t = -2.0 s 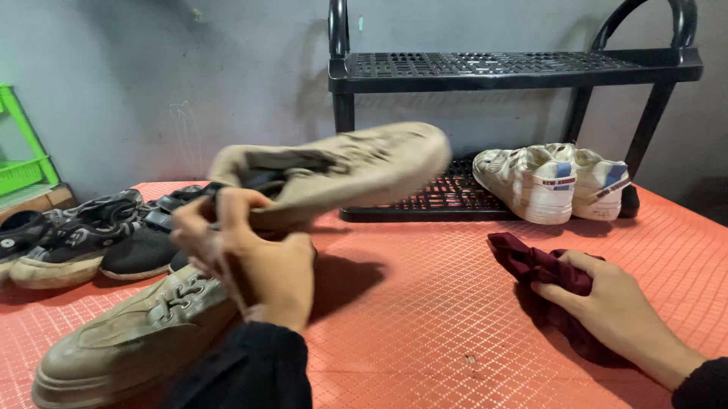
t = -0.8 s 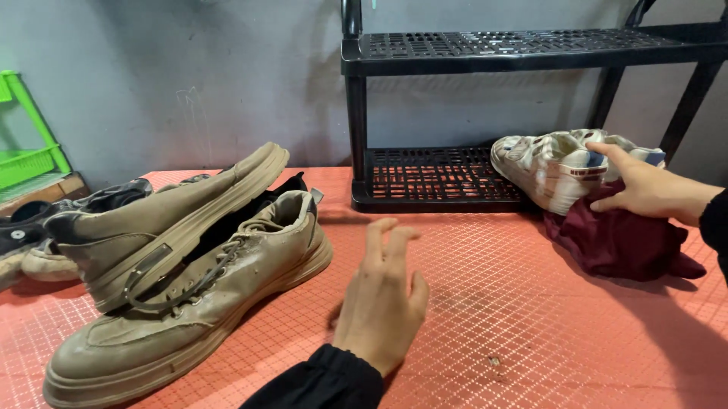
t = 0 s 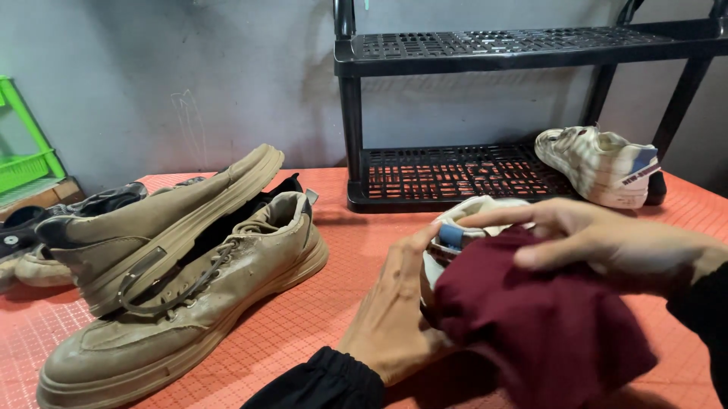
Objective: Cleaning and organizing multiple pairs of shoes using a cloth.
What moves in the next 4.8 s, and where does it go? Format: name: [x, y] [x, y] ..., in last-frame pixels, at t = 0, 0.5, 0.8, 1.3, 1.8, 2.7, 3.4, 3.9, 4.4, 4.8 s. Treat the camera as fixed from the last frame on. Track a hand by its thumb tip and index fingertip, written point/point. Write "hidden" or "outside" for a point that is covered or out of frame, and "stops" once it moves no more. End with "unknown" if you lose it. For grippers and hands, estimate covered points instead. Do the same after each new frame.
maroon cloth: [540, 318] [619, 267] [613, 338] [583, 263] [510, 225] [524, 252] [518, 275] [551, 277] [651, 292] [542, 239]
white sneaker with blue heel tab: [466, 244] [494, 256] [501, 261] [461, 265] [439, 265] [444, 263] [453, 289] [463, 291] [451, 269] [443, 261]
left hand: [467, 328]/[432, 219] [491, 302]/[463, 213] [512, 292]/[470, 231] [458, 301]/[412, 243] [450, 320]/[395, 241] [457, 304]/[408, 249] [396, 283]/[411, 252] [381, 259]/[375, 239] [355, 258]/[344, 245] [341, 254]/[335, 261]
right hand: [510, 266]/[459, 231] [609, 191]/[604, 203] [571, 327]/[519, 249] [582, 222]/[576, 211] [515, 223]/[509, 205] [535, 245]/[532, 245] [529, 276]/[482, 232] [529, 297]/[525, 262] [592, 238]/[576, 227] [520, 219]/[534, 198]

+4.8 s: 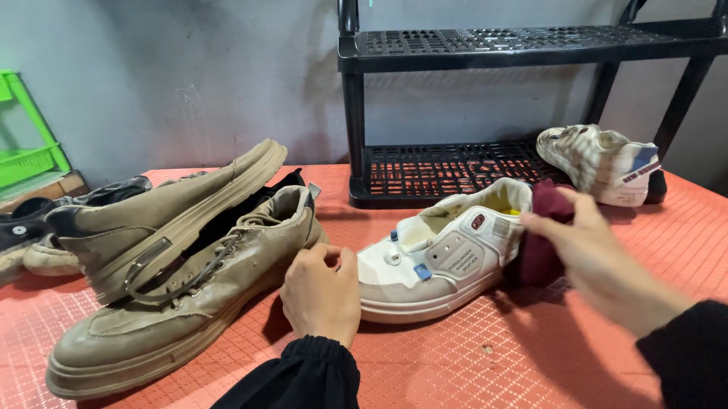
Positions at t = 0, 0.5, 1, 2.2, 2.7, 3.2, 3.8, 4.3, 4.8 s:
maroon cloth: [544, 236] [570, 256] [639, 217] [615, 330] [610, 257] [598, 258] [544, 218] [605, 229] [569, 293]
white sneaker with blue heel tab: [446, 256] [440, 254] [453, 245] [399, 235] stops
white sneaker with blue heel tab: [598, 164] [598, 164] [598, 164] [525, 267] [532, 282] [509, 273] [499, 280] [503, 276] [483, 292]
left hand: [344, 249]/[339, 257] [392, 257]/[367, 247] [440, 310]/[394, 240] [427, 274]/[411, 239] [452, 292]/[428, 271] [506, 335]/[459, 228] [490, 327]/[451, 269] [503, 325]/[457, 270] [504, 316]/[466, 259]
right hand: [522, 216]/[537, 195] [502, 235]/[531, 211] [632, 181]/[665, 149] [629, 224]/[634, 212] [581, 218]/[572, 209] [577, 228]/[580, 220] [537, 205]/[525, 210] [602, 219]/[602, 202] [551, 243]/[538, 243]

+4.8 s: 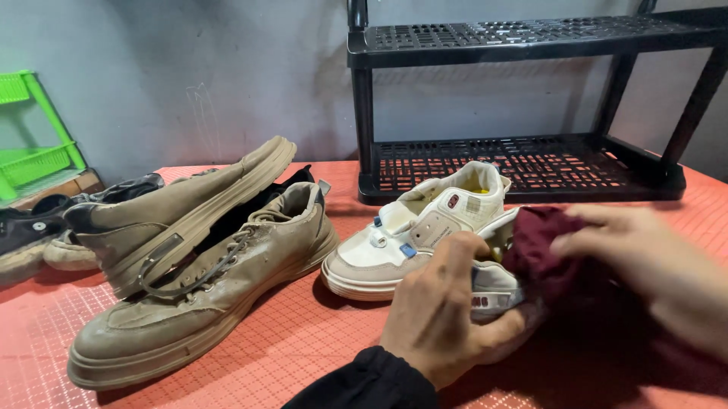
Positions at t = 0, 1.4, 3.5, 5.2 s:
maroon cloth: [586, 290] [674, 221] hidden hidden
white sneaker with blue heel tab: [506, 284] [630, 284] [556, 275] hidden
left hand: [521, 312]/[482, 254] [483, 262]/[464, 264] [506, 322]/[455, 271] [382, 273]/[346, 241]
right hand: [568, 239]/[553, 239] [634, 252]/[659, 234] unknown

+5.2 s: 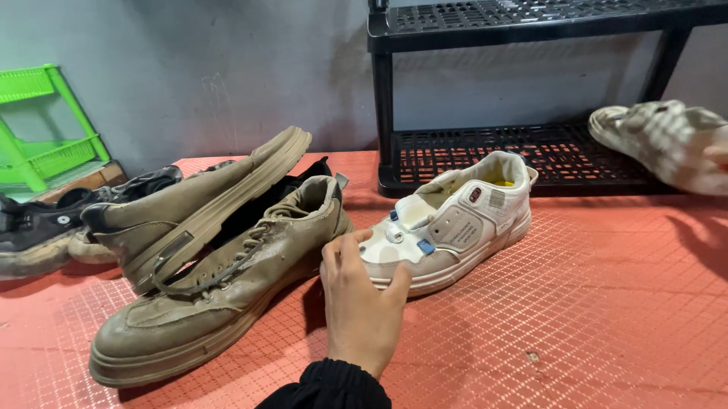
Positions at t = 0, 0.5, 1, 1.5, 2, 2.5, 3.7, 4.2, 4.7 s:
maroon cloth: hidden hidden hidden [551, 320] [500, 305] [714, 289] [672, 296] [579, 306] [613, 305]
white sneaker with blue heel tab: [449, 227] [450, 233] [471, 256] [473, 256] [487, 243] [532, 269] [490, 252] [498, 276] [500, 283]
left hand: [402, 266]/[365, 232] [367, 246]/[353, 242] [406, 256]/[397, 257] [425, 266]/[427, 263] [400, 263]/[413, 261] [408, 266]/[414, 264] [479, 288]/[415, 240] [423, 229]/[426, 255] [420, 235]/[427, 264]

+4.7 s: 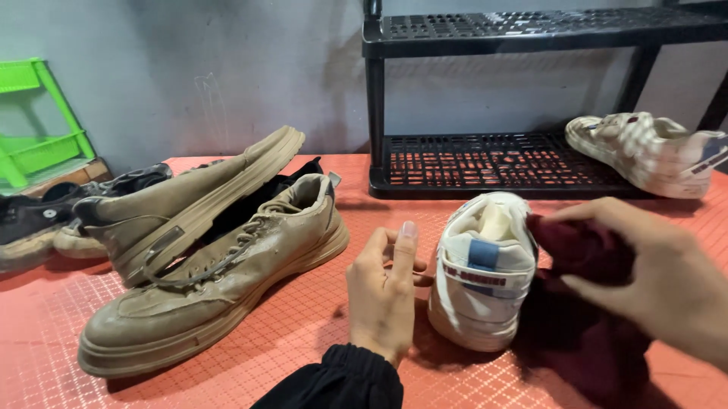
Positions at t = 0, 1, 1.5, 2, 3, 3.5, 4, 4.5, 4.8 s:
maroon cloth: [586, 295] [635, 305] [635, 305] [635, 305] [632, 251] [466, 221] [429, 223] [632, 296] [579, 280]
beige lace-up sneaker: [222, 278] [222, 278] [222, 278] [222, 278] [497, 294] [498, 292] [498, 291] [494, 290] [506, 294]
white sneaker with blue heel tab: [482, 270] [567, 168] [578, 153] stops
left hand: [408, 225]/[414, 254] [387, 229]/[406, 255] [390, 228]/[407, 257] [356, 234]/[345, 224] [468, 246]/[450, 237] [450, 240]/[408, 213] [485, 266]/[392, 200] [487, 271]/[420, 219] [490, 267]/[450, 239]
right hand: [555, 285]/[555, 224] [620, 212]/[606, 165] [603, 181]/[608, 173] [585, 211]/[577, 194] [609, 231]/[591, 203] [482, 223]/[460, 216] [456, 210]/[433, 206] [661, 291]/[615, 251] [613, 311]/[558, 240]

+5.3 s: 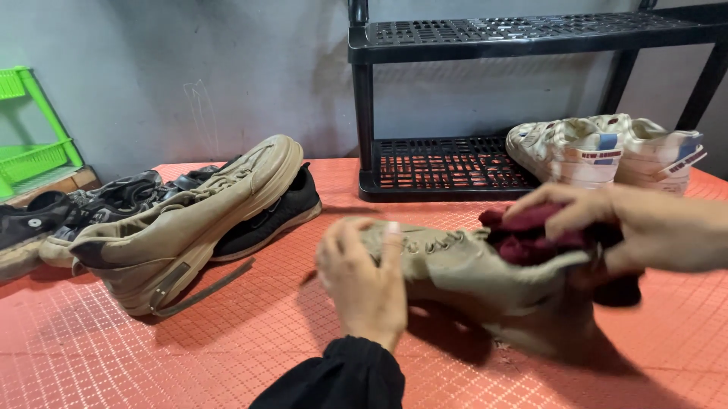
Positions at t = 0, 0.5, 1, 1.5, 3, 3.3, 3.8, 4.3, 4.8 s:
maroon cloth: [546, 239] [528, 213] [479, 251] [509, 239] [538, 209] [501, 211] [454, 234] [480, 241] [536, 160]
beige lace-up sneaker: [478, 278] [437, 237] [435, 241] [448, 249] [434, 217] [425, 222] [424, 246] [449, 236] [492, 181]
left hand: [404, 232]/[382, 234] [351, 240]/[335, 234] [361, 238]/[354, 231] [382, 247]/[373, 235] [378, 226]/[339, 197] [380, 221]/[349, 195] [358, 228]/[374, 224] [359, 229]/[372, 220] [369, 235]/[377, 228]
right hand: [573, 288]/[528, 257] [507, 203]/[512, 186] [472, 247]/[464, 224] [499, 244]/[497, 225] [530, 227]/[532, 189] [491, 244]/[507, 213] [432, 247]/[446, 197] [479, 261]/[453, 210] [558, 174]/[535, 140]

